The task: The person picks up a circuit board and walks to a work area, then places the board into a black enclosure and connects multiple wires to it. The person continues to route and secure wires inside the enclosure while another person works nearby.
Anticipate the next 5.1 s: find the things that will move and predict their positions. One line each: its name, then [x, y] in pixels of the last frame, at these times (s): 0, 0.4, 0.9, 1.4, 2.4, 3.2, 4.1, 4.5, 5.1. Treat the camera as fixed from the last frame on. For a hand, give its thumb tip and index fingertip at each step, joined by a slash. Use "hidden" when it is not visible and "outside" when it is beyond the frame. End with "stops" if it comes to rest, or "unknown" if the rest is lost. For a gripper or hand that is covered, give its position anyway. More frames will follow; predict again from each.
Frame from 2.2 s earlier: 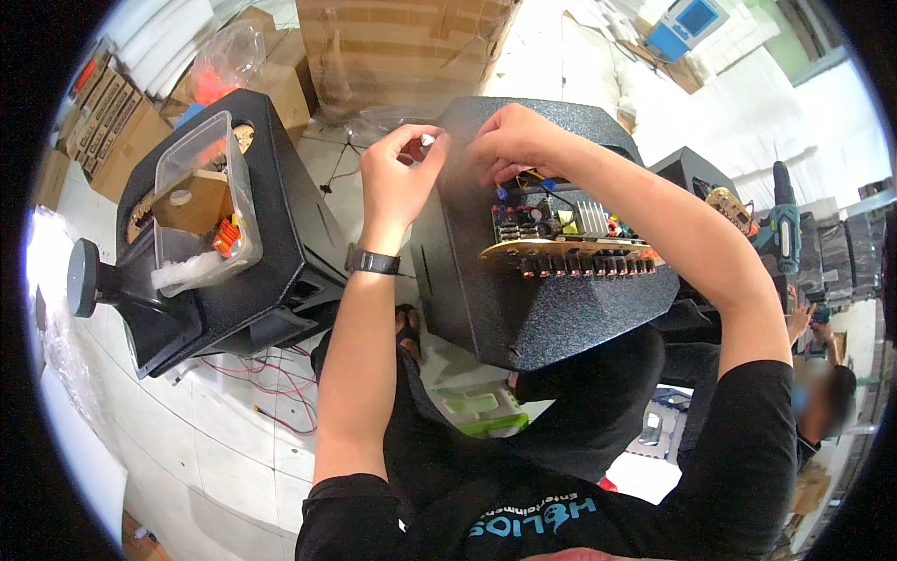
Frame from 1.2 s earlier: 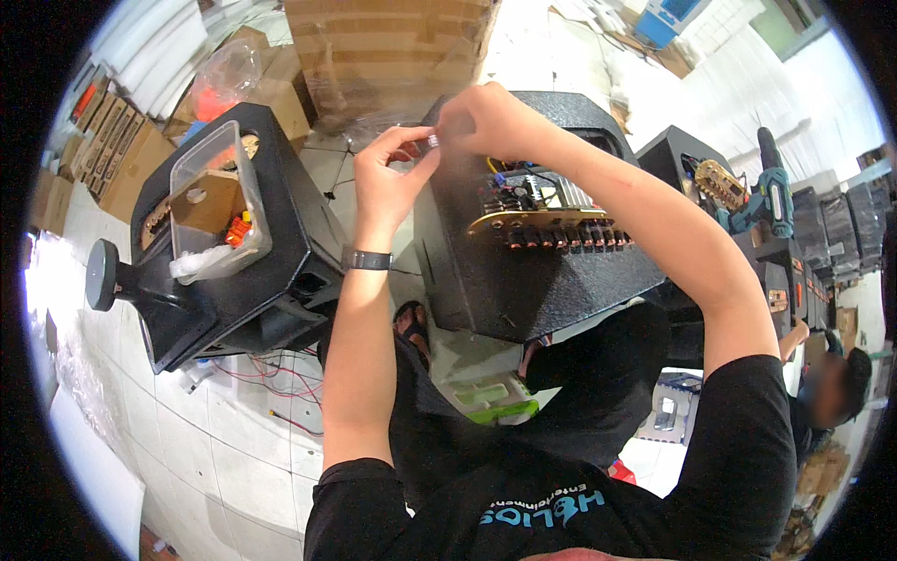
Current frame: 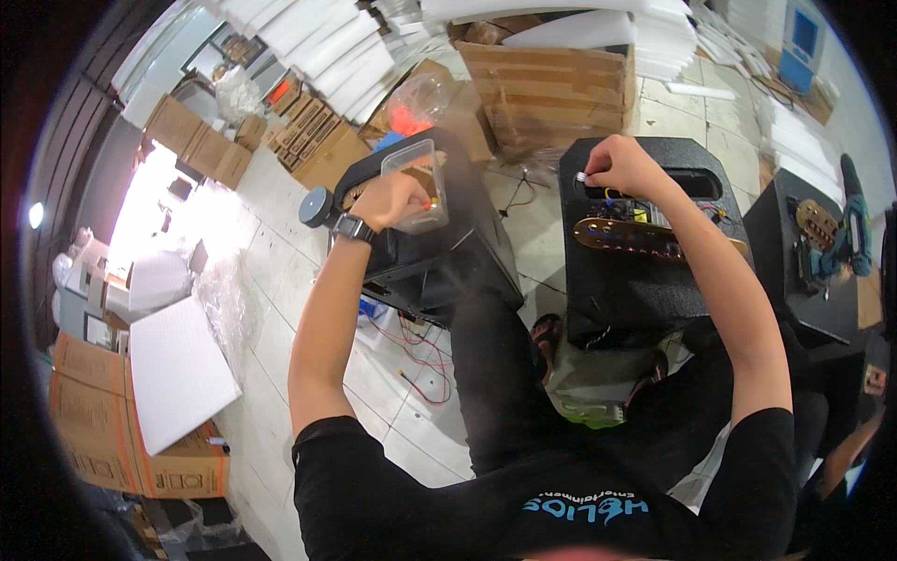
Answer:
orange glue tube: [419, 205] [386, 178] [542, 170] [550, 166] [572, 177] [575, 179] [583, 180] [564, 187] [377, 166]
white wire connector: [580, 177] [584, 152] [589, 154] [620, 144] [603, 159] [602, 162] [606, 164] [606, 157] [609, 138]
left hand: [418, 208]/[421, 202] [395, 177]/[391, 173] [547, 171]/[546, 172] [560, 165]/[559, 161] [586, 178]/[583, 174] [587, 179]/[587, 174] [591, 180]/[591, 176] [579, 187]/[576, 182] [379, 167]/[381, 161]
right hand: [590, 184]/[591, 174] [589, 168]/[588, 160] [593, 167]/[591, 167] [604, 151]/[611, 152] [604, 167]/[604, 158] [602, 171]/[605, 162] [610, 170]/[609, 164] [609, 168]/[610, 164] [606, 150]/[610, 147]

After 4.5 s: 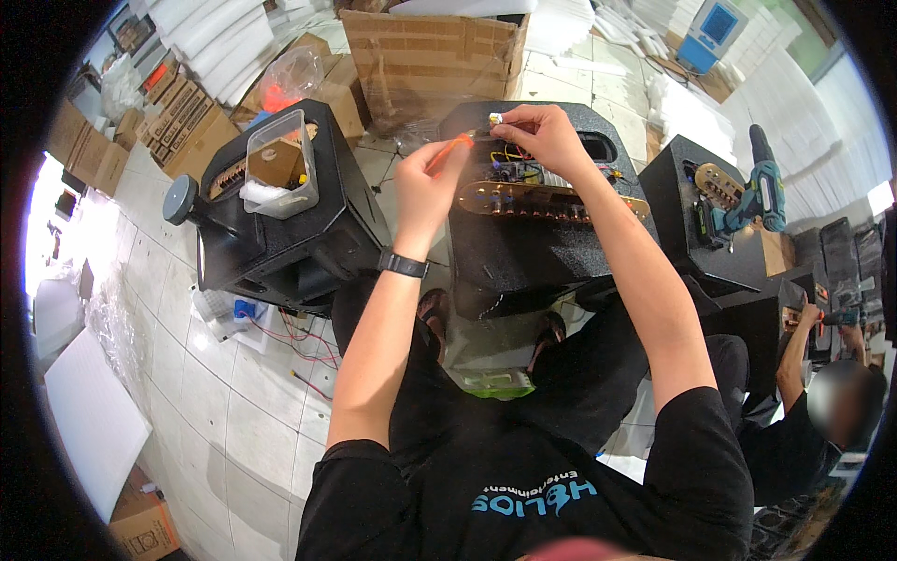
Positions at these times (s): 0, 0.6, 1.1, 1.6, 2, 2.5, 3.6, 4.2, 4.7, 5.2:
orange glue tube: [448, 150] [244, 139] [280, 158] [282, 182] [288, 180] [299, 178] stops
white wire connector: [495, 119] [499, 100] [519, 85] [511, 115] [488, 125] [495, 139] [497, 158] [505, 160] [503, 166] [507, 175]
left hand: [465, 150]/[462, 145] [245, 141]/[247, 134] [275, 156]/[275, 150] [277, 190]/[270, 188] [352, 164]/[350, 157] [450, 150]/[455, 154] [486, 151]/[487, 143] [485, 172]/[484, 163] [480, 173]/[480, 161] [479, 227]/[476, 174]
right hand: [498, 130]/[498, 127] [495, 112]/[499, 109] [526, 86]/[510, 88] [520, 111]/[512, 122] [494, 118]/[495, 128] [501, 131]/[504, 136] [503, 145]/[491, 125] [513, 158]/[503, 150] [514, 166]/[501, 157] [516, 172]/[505, 166]

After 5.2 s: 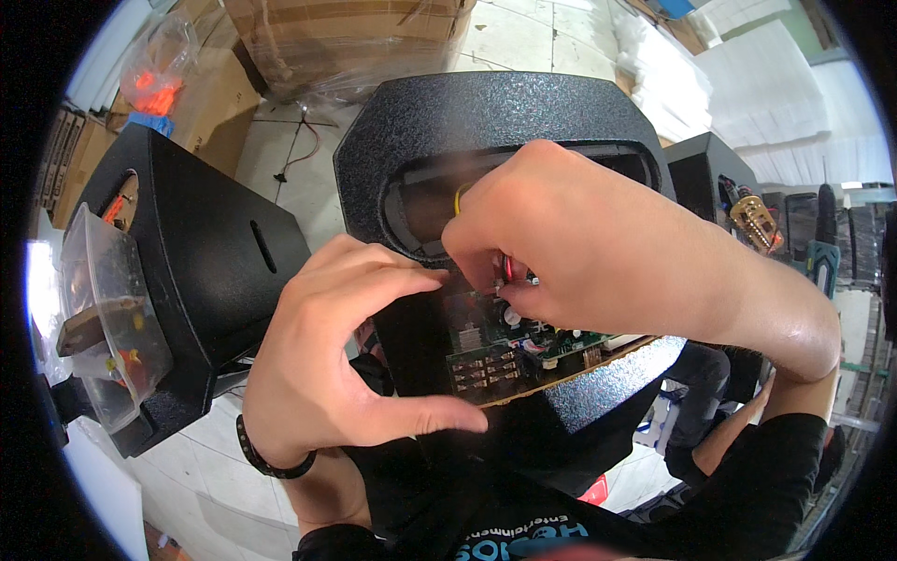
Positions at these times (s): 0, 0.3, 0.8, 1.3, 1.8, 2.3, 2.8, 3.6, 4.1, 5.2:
orange glue tube: [129, 365] [129, 365] [129, 365] [129, 365] [128, 308] [163, 255] [356, 213] [374, 210] [392, 205] [400, 201]
blue wire connector: hidden hidden [481, 246] [478, 161] [471, 136] [442, 126] [450, 157] [450, 153] [461, 155] [451, 161]
circuit board with gold knob panel: [561, 345] [558, 347] [573, 331] stops
left hand: [456, 415]/[431, 285] [462, 425]/[433, 296] [454, 388]/[424, 283] [92, 400]/[86, 375] [138, 303]/[129, 292] [194, 231]/[210, 199] [380, 213]/[381, 199] [391, 225]/[384, 196] [399, 221]/[385, 195] [405, 219]/[392, 196]
right hand: [515, 271]/[495, 265] [512, 273]/[499, 266] [475, 214]/[497, 191] [457, 158]/[471, 162] [466, 145]/[438, 130] [442, 155]/[430, 129] [471, 173]/[459, 152] [475, 167]/[458, 155] [483, 181]/[469, 170] [477, 182]/[468, 170]

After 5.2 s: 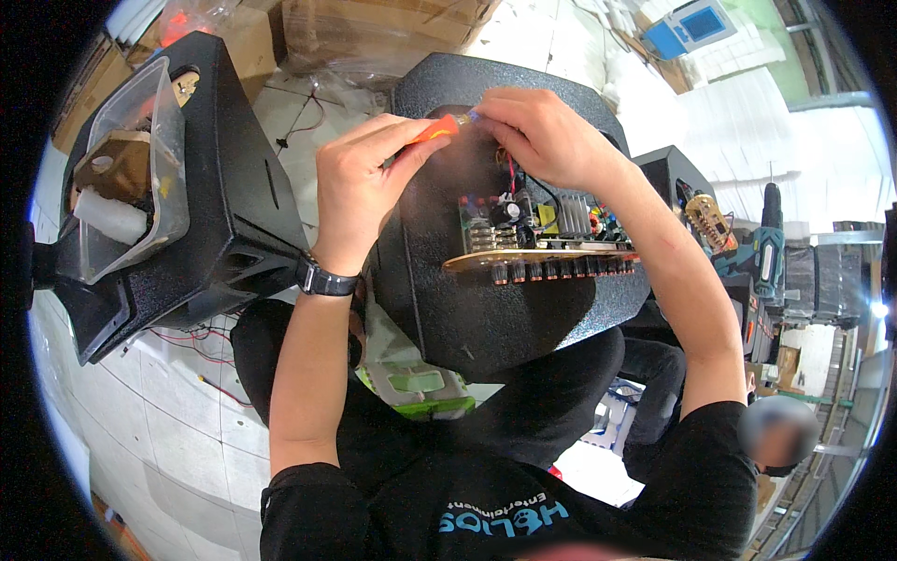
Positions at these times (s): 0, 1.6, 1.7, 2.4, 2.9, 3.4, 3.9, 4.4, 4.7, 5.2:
orange glue tube: [436, 130] [88, 233] [92, 234] [117, 199] [114, 197] [104, 191] [144, 174] [148, 217] stops
blue wire connector: [474, 115] [493, 181] [493, 184] [493, 151] [468, 148] [469, 134] [459, 159] [460, 176] [473, 172] [484, 163]
circuit board with gold knob panel: [556, 243] [556, 243] [556, 243] [556, 243] [556, 243] [556, 243] [556, 243] [556, 243] [556, 243] [555, 224]
left hand: [437, 144]/[433, 123] [86, 236]/[84, 216] [89, 234]/[87, 215] [83, 203]/[93, 175] [82, 204]/[83, 178] [108, 200]/[94, 183] [142, 198]/[137, 182] [94, 252]/[77, 219] [455, 278]/[425, 214] [477, 231]/[449, 205]
right hand: [492, 130]/[486, 122] [511, 184]/[511, 183] [510, 188]/[510, 186] [499, 153]/[493, 158] [479, 142]/[472, 146] [470, 147]/[446, 132] [474, 166]/[464, 161] [475, 178]/[468, 172] [490, 168]/[481, 164] [505, 160]/[498, 155]

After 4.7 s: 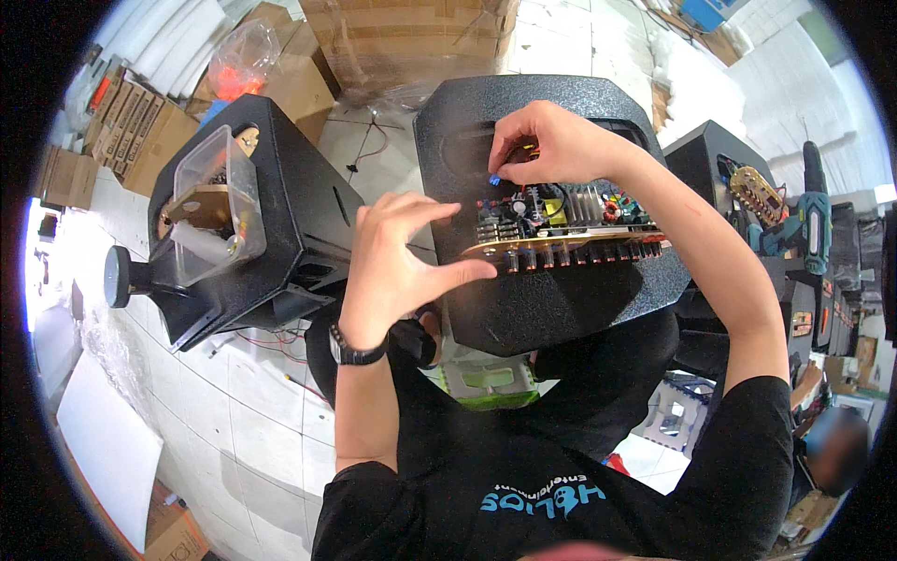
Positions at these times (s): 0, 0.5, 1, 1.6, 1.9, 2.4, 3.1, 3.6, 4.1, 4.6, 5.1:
circuit board with gold knob panel: [565, 231] [563, 215] stops
left hand: [480, 272]/[451, 220] [500, 231]/[474, 210] [501, 237]/[475, 207] stops
right hand: [507, 174]/[500, 171] [518, 165]/[512, 161] stops

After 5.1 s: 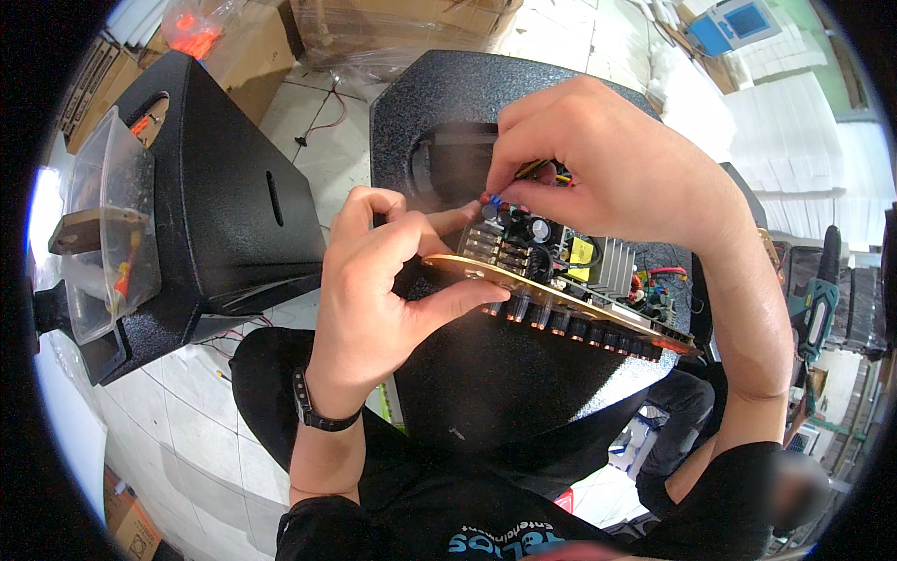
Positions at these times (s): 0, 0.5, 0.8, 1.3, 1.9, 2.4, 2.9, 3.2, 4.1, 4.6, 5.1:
blue wire connector: [495, 199] [496, 202] [500, 202] [495, 205] [493, 204] [496, 203] [493, 206] [499, 196] [532, 194] [523, 199] [517, 198]
circuit board with gold knob panel: [576, 282] [577, 282] [576, 282] [576, 284] [575, 283] [577, 284] [576, 283] [576, 280] [547, 271] stops
left hand: [488, 298]/[445, 253] [489, 297]/[449, 249] [490, 298]/[450, 251] [489, 297]/[448, 253] [488, 297]/[445, 253] [490, 298]/[448, 250] [488, 297]/[447, 253] [485, 295]/[441, 255] [500, 307]/[471, 226] [504, 309]/[473, 219] [502, 313]/[454, 260]
right hand: [524, 192]/[516, 183] [522, 192]/[516, 185] [525, 195]/[519, 187] [524, 195]/[515, 188] [522, 194]/[513, 186] [523, 194]/[515, 185] [519, 198]/[511, 189] [532, 185]/[518, 174] [552, 187]/[574, 160] [547, 190]/[566, 162] [541, 191]/[558, 163]

